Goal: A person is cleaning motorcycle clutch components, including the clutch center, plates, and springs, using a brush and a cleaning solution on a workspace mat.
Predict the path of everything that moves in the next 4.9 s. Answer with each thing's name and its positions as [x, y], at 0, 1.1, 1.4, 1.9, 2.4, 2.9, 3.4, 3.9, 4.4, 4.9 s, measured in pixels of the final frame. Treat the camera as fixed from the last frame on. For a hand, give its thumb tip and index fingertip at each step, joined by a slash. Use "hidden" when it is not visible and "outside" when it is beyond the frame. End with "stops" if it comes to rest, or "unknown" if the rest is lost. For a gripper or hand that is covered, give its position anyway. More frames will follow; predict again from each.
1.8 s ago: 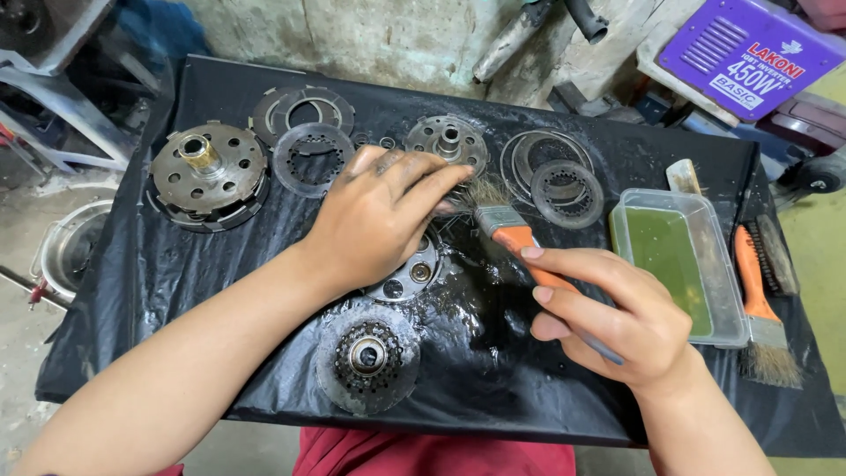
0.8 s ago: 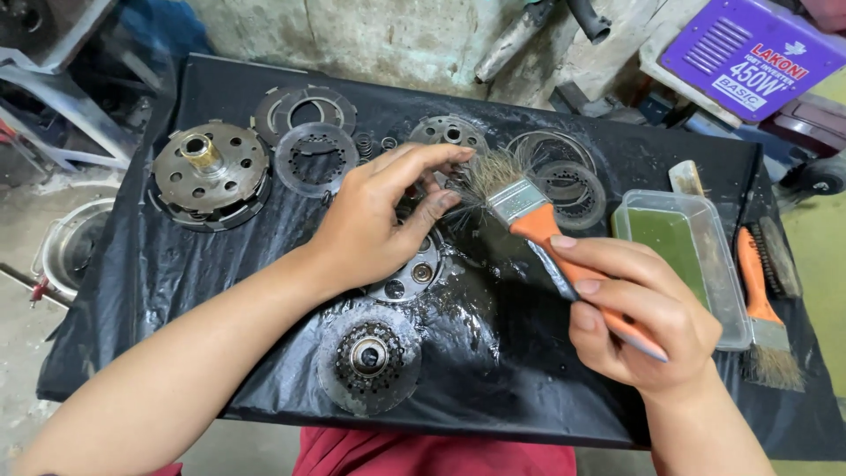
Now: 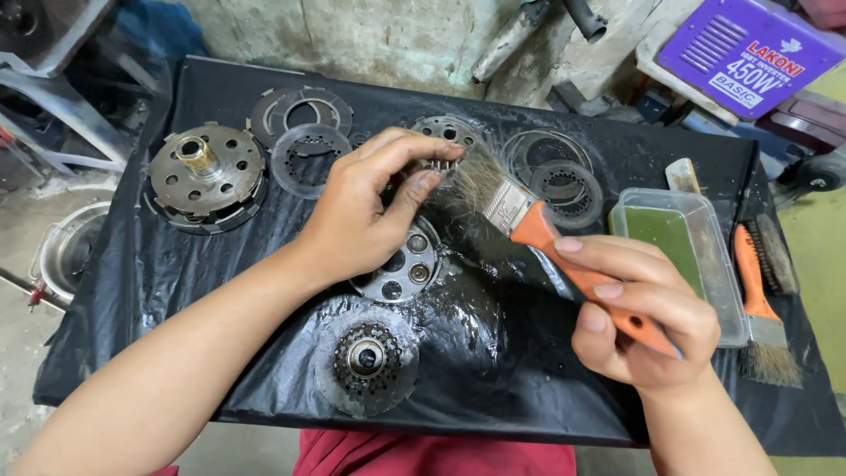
orange-handled paintbrush: [549, 241] [563, 248] [564, 247] [552, 239] [555, 234] [552, 239] [557, 235] [563, 226] [560, 230] [553, 232]
small metal coil spring: [440, 164] [457, 178] [454, 171] [446, 173] [445, 174] [443, 171] [447, 181] [448, 182] [451, 174] [443, 167]
left hand: [437, 176]/[456, 153] [450, 203]/[442, 137] [444, 196]/[425, 120] [439, 187]/[436, 130] [437, 188]/[437, 132] [438, 184]/[455, 147] [435, 181]/[459, 164] [434, 182]/[458, 160] [441, 182]/[464, 154] [434, 177]/[425, 120]
right hand: [589, 312]/[601, 295] [601, 300]/[616, 266] [603, 309]/[630, 280] [583, 297]/[612, 283] [601, 294]/[631, 284] [598, 301]/[622, 292] [604, 299]/[628, 286] [604, 289]/[628, 279] [600, 301]/[620, 293] [606, 302]/[653, 274]

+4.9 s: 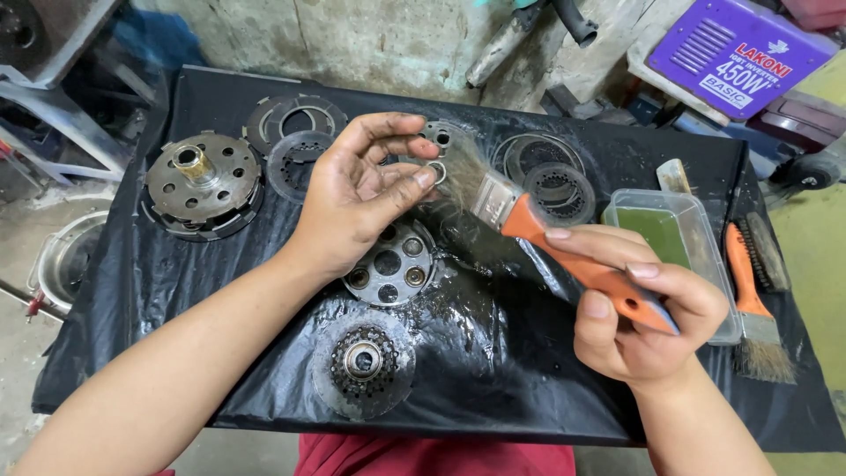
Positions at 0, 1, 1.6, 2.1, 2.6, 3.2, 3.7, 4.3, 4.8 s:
orange-handled paintbrush: [542, 234] [548, 233] [539, 244] [531, 248] [543, 223] [561, 215] [559, 218] [557, 216] [552, 216]
small metal coil spring: [435, 172] [442, 184] [441, 192] [430, 181] [423, 167] [414, 237] [420, 239] [415, 244] [416, 244]
left hand: [427, 181]/[417, 127] [442, 213]/[412, 130] [445, 214]/[436, 151] [431, 197]/[437, 145] [427, 175]/[438, 153] [407, 247]/[414, 223] [411, 248]/[419, 227] [412, 255]/[416, 243] [379, 178]/[401, 169]
right hand: [594, 301]/[638, 272] [594, 267]/[622, 277] [571, 270]/[575, 288] [562, 292]/[581, 307] [585, 245]/[598, 268] [589, 239]/[612, 253] [586, 245]/[609, 257] stops

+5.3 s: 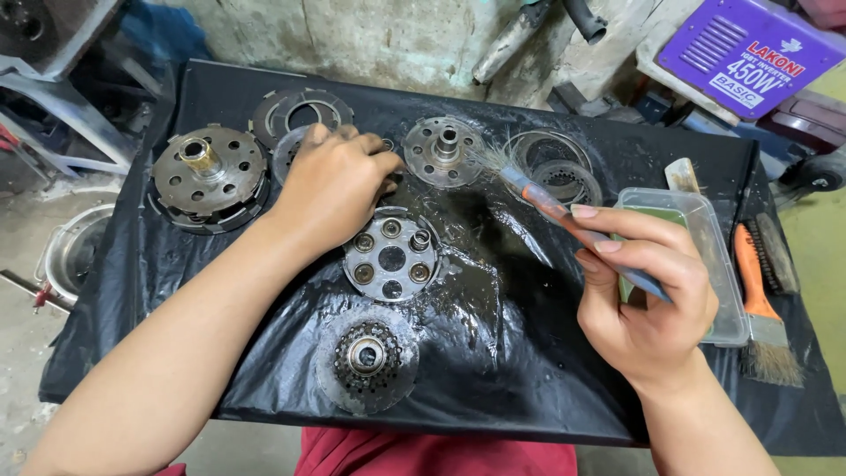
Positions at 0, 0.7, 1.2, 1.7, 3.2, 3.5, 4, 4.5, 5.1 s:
orange-handled paintbrush: [560, 213] [557, 245] [550, 246] [537, 244] [529, 256] [526, 250] [535, 237] [541, 247] [550, 243]
small metal coil spring: [390, 181] [441, 189] [443, 189] [445, 189] [439, 201] [442, 198] [446, 197] [445, 192] [446, 189]
left hand: [379, 185]/[395, 174] [452, 217]/[444, 171] [457, 213]/[450, 151] [450, 213]/[450, 153] [438, 207]/[459, 161] [442, 212]/[463, 162] [451, 211]/[458, 161] [445, 207]/[452, 158] [438, 197]/[448, 150]
right hand: [589, 247]/[614, 255] [601, 272]/[625, 289] [589, 279]/[614, 298] [570, 280]/[584, 293] [563, 303]/[575, 309] [558, 293]/[570, 300] [567, 269]/[580, 278] [580, 281]/[597, 292] [595, 279]/[612, 294]

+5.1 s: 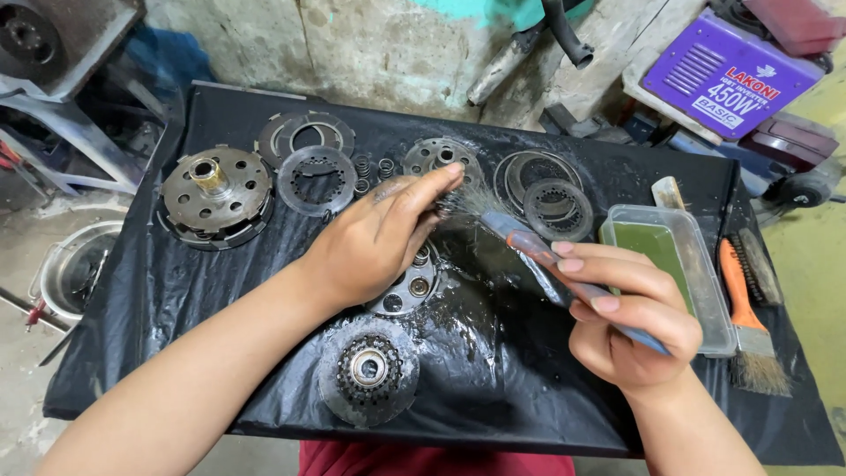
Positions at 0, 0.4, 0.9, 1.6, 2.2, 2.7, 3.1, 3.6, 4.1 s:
orange-handled paintbrush: [543, 257] [537, 256] [527, 264] [524, 265] [522, 273] [528, 269] [524, 272] [530, 261] [525, 271]
left hand: [438, 214]/[447, 171] [449, 221]/[454, 171] [438, 216]/[454, 170] [437, 230]/[449, 165] [441, 226]/[453, 172] [449, 230]/[458, 174] [442, 225]/[457, 177] [451, 226]/[462, 184] [442, 223]/[453, 176]
right hand: [586, 290]/[601, 303] [576, 292]/[591, 301] [562, 311]/[576, 315] [562, 311]/[563, 317] [556, 331]/[555, 324] [559, 318]/[566, 318] [563, 324]/[566, 323] [564, 307]/[564, 309] [561, 326]/[565, 325]

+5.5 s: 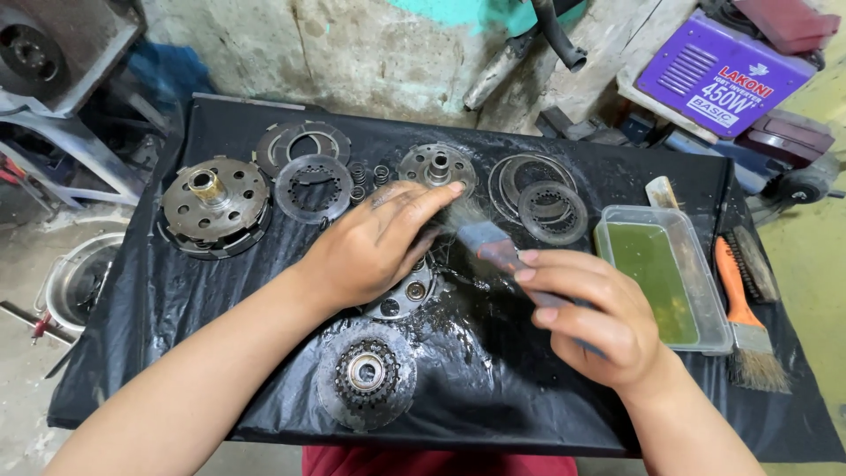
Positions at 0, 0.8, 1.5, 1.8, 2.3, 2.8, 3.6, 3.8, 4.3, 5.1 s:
left hand: [436, 228]/[452, 186] [432, 230]/[454, 191] [433, 225]/[452, 190] [434, 224]/[450, 187] [435, 221]/[447, 183] [442, 223]/[446, 182] [435, 226]/[445, 183] [438, 229]/[450, 186] [438, 224]/[444, 180] [438, 224]/[438, 175]
right hand: [550, 324]/[544, 313] [551, 332]/[563, 332] [550, 334]/[558, 331] [552, 334]/[558, 326] [556, 318]/[558, 315] [559, 314]/[556, 309] [554, 317]/[568, 320] [552, 320]/[549, 317] [554, 311]/[564, 311] [559, 299]/[571, 304]

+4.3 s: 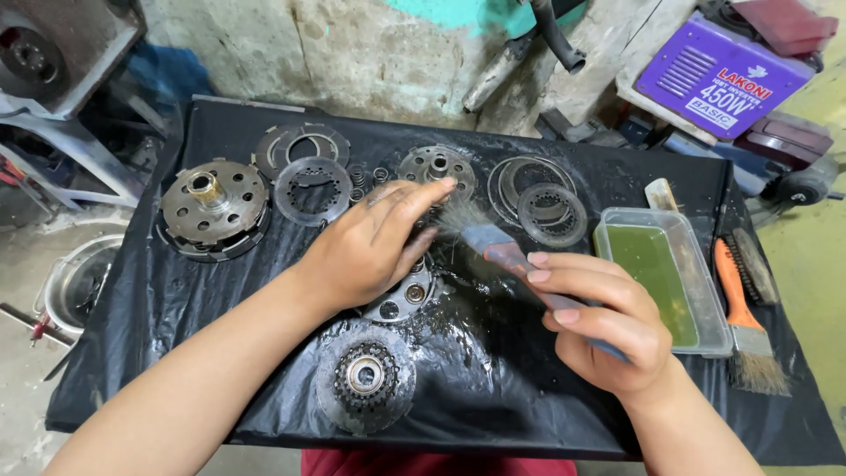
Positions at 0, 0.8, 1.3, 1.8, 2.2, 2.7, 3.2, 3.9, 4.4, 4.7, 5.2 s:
orange-handled paintbrush: [521, 267] [525, 264] [535, 262] [548, 271] [549, 264] [541, 265] [530, 292] [523, 291] [536, 262] [539, 252] [532, 274]
small metal coil spring: [435, 216] [433, 212] [435, 199] [438, 206] [439, 213] [441, 215] [435, 216] [434, 216] [435, 192] [434, 205] [435, 215]
left hand: [438, 227]/[443, 183] [438, 227]/[437, 178] [431, 213]/[426, 167] [435, 214]/[441, 196] [430, 205]/[431, 201] [439, 216]/[428, 216] [435, 209]/[418, 214] [435, 211]/[415, 216] [432, 211]/[417, 182] [444, 229]/[440, 191] [433, 224]/[438, 194]
right hand: [553, 314]/[563, 314] [558, 303]/[570, 307] [572, 306]/[592, 308] [570, 334]/[643, 303] [567, 331]/[642, 298] [559, 335]/[620, 306] [557, 358]/[595, 325] [552, 360]/[583, 328] [575, 320]/[599, 314] [573, 291]/[590, 304] [566, 330]/[584, 331]

